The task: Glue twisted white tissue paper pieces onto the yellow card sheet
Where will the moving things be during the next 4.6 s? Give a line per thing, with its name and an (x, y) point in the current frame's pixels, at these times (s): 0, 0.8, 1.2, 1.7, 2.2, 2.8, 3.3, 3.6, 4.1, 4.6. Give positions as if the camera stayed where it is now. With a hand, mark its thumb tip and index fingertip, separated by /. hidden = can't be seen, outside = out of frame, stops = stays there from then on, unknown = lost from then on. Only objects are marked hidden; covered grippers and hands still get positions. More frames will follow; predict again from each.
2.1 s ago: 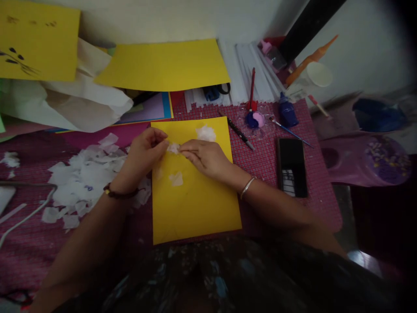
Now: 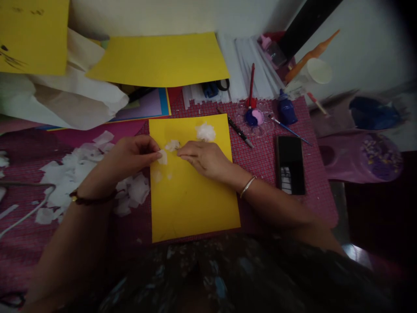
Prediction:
wooden craft stick: (186, 155) (218, 130) (204, 139) (204, 140) (216, 144) (202, 142) (207, 142) (206, 143) (203, 151) (188, 159)
white tissue paper piece: (162, 156) (180, 147) (178, 147) hidden hidden hidden hidden hidden hidden hidden
white tissue paper piece: (158, 177) (158, 177) (158, 177) (158, 177) (159, 178) (154, 177) (170, 152) (169, 160) (172, 151) (170, 152)
left hand: (163, 156)/(157, 157) (177, 146)/(173, 151) (173, 143)/(172, 141) (160, 158)/(162, 156) (156, 173)/(162, 169) (156, 173)/(153, 173) (171, 154)/(167, 150) (169, 157)/(167, 157) (171, 152)/(170, 153) (166, 155)/(164, 157)
right hand: (179, 156)/(176, 159) (208, 123)/(202, 136) (191, 139)/(190, 152) (192, 139)/(187, 147) (207, 138)/(202, 147) (191, 139)/(187, 144) (195, 139)/(189, 144) (196, 139)/(190, 145) (191, 151)/(187, 159) (181, 160)/(175, 160)

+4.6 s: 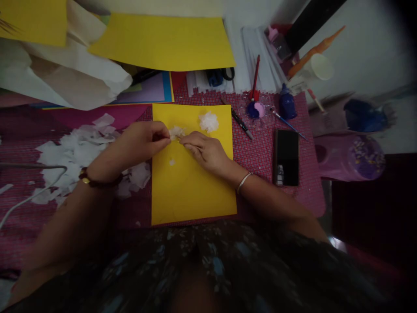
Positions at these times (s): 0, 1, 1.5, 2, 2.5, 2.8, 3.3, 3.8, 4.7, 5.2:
wooden craft stick: (190, 145) (211, 133) (208, 136) (210, 135) (210, 133) (214, 128) (214, 135) (187, 145) (209, 136) (206, 130)
white tissue paper piece: hidden hidden hidden (127, 167) (176, 154) (176, 147) (176, 138) hidden hidden hidden
white tissue paper piece: hidden hidden hidden hidden hidden hidden hidden hidden (137, 177) (169, 145)
left hand: (168, 141)/(166, 143) (118, 151)/(116, 152) (143, 174)/(138, 173) (126, 168)/(126, 173) (169, 152)/(170, 158) (169, 143)/(169, 149) (172, 137)/(171, 142) (153, 129)/(153, 129) (134, 179)/(128, 187) (168, 146)/(158, 149)
right hand: (184, 145)/(177, 147) (200, 131)/(194, 138) (197, 134)/(193, 142) (197, 133)/(193, 139) (199, 130)/(195, 138) (202, 126)/(195, 131) (204, 131)/(195, 139) (187, 149)/(180, 148) (197, 134)/(193, 140) (195, 130)/(188, 133)

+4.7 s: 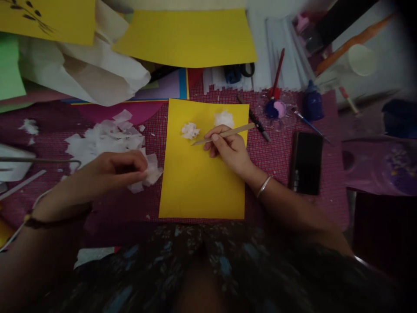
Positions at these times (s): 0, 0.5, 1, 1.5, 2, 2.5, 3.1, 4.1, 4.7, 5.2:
wooden craft stick: (223, 135) (220, 129) (217, 134) (223, 131) (221, 137) (197, 147) (227, 129) (225, 129) (206, 141) (225, 136)
white tissue paper piece: (150, 172) (181, 142) (172, 145) (180, 134) (189, 132) hidden hidden hidden hidden hidden
white tissue paper piece: hidden (188, 180) (188, 180) (188, 180) (188, 180) (188, 180) hidden (190, 135) hidden hidden
left hand: (147, 173)/(141, 181) (181, 143)/(171, 146) (173, 141)/(173, 145) (179, 133)/(177, 131) (187, 131)/(185, 132) (181, 128)/(178, 125) (191, 176)/(187, 181) (189, 135)/(186, 137) (183, 122)/(183, 122) (153, 168)/(153, 169)
right hand: (210, 133)/(205, 139) (209, 128)/(201, 131) (206, 133)/(197, 139) (212, 128)/(202, 131) (209, 136)/(200, 139) (196, 149)/(189, 148) (215, 126)/(207, 133) (217, 125)/(209, 131) (201, 141)/(193, 141) (212, 135)/(204, 141)

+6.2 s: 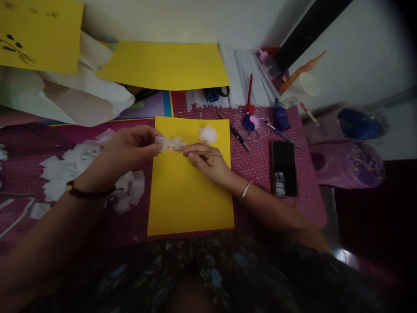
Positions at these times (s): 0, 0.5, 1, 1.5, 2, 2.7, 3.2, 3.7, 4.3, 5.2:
wooden craft stick: (199, 153) (201, 154) (195, 152) (209, 152) (183, 158) (212, 144) (208, 146) (210, 144) (204, 140) (206, 148)
white tissue paper piece: (162, 143) (154, 143) (159, 147) (175, 147) (176, 144) hidden hidden hidden hidden hidden
white tissue paper piece: hidden hidden hidden hidden hidden hidden hidden hidden (163, 153) (178, 150)
left hand: (165, 148)/(162, 145) (158, 144)/(157, 143) (161, 147)/(158, 147) (172, 146)/(170, 147) (172, 142)/(170, 143) (149, 147)/(149, 148) (142, 177)/(139, 178) unknown
right hand: (188, 154)/(181, 154) (189, 154)/(182, 156) (190, 153)/(180, 153) (194, 151)/(185, 150) (184, 161)/(176, 160) (200, 143)/(199, 150) (195, 145)/(196, 151) (196, 143)/(196, 149) (192, 137)/(190, 141) (192, 147)/(190, 152)

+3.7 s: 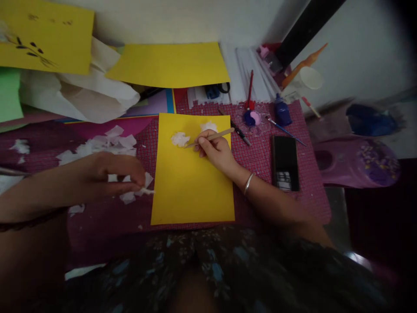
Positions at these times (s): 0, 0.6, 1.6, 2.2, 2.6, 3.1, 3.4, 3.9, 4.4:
wooden craft stick: (210, 138) (205, 134) (207, 142) (190, 151) (211, 139) (207, 140) (216, 132) (210, 129) (211, 128)
white tissue paper piece: hidden (166, 148) (180, 144) hidden hidden hidden hidden hidden hidden
white tissue paper piece: hidden hidden hidden hidden hidden hidden (129, 136) (167, 139) (186, 145)
right hand: (196, 136)/(197, 143) (193, 131)/(192, 136) (192, 141)/(191, 146) (191, 155)/(184, 157) (200, 134)/(199, 145) (197, 137)/(198, 146) (205, 128)/(204, 139) (199, 124)/(198, 136) (194, 123)/(195, 135)

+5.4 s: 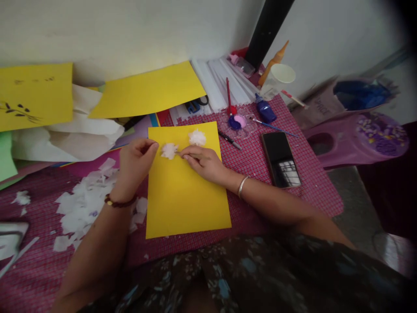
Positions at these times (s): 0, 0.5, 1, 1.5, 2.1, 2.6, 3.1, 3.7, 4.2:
wooden craft stick: (189, 156) (200, 151) (198, 150) (197, 153) (195, 153) (195, 149) (196, 148) (194, 154) (183, 159)
white tissue paper piece: hidden hidden hidden hidden (135, 148) (152, 149) (172, 152) (172, 154) hidden
left hand: (157, 145)/(158, 149) (154, 160)/(155, 162) (121, 180)/(122, 178) (114, 179)/(110, 174) (140, 150)/(131, 148) (155, 150)/(152, 150) (171, 157)/(169, 159) (171, 152)/(170, 156) (157, 142)/(158, 144)
right hand: (183, 156)/(179, 160) (188, 149)/(186, 155) (186, 150)/(190, 156) (184, 153)/(188, 158) (182, 155)/(186, 159) (183, 148)/(181, 151) (183, 148)/(181, 150) (183, 155)/(181, 160) (182, 166)/(178, 169)

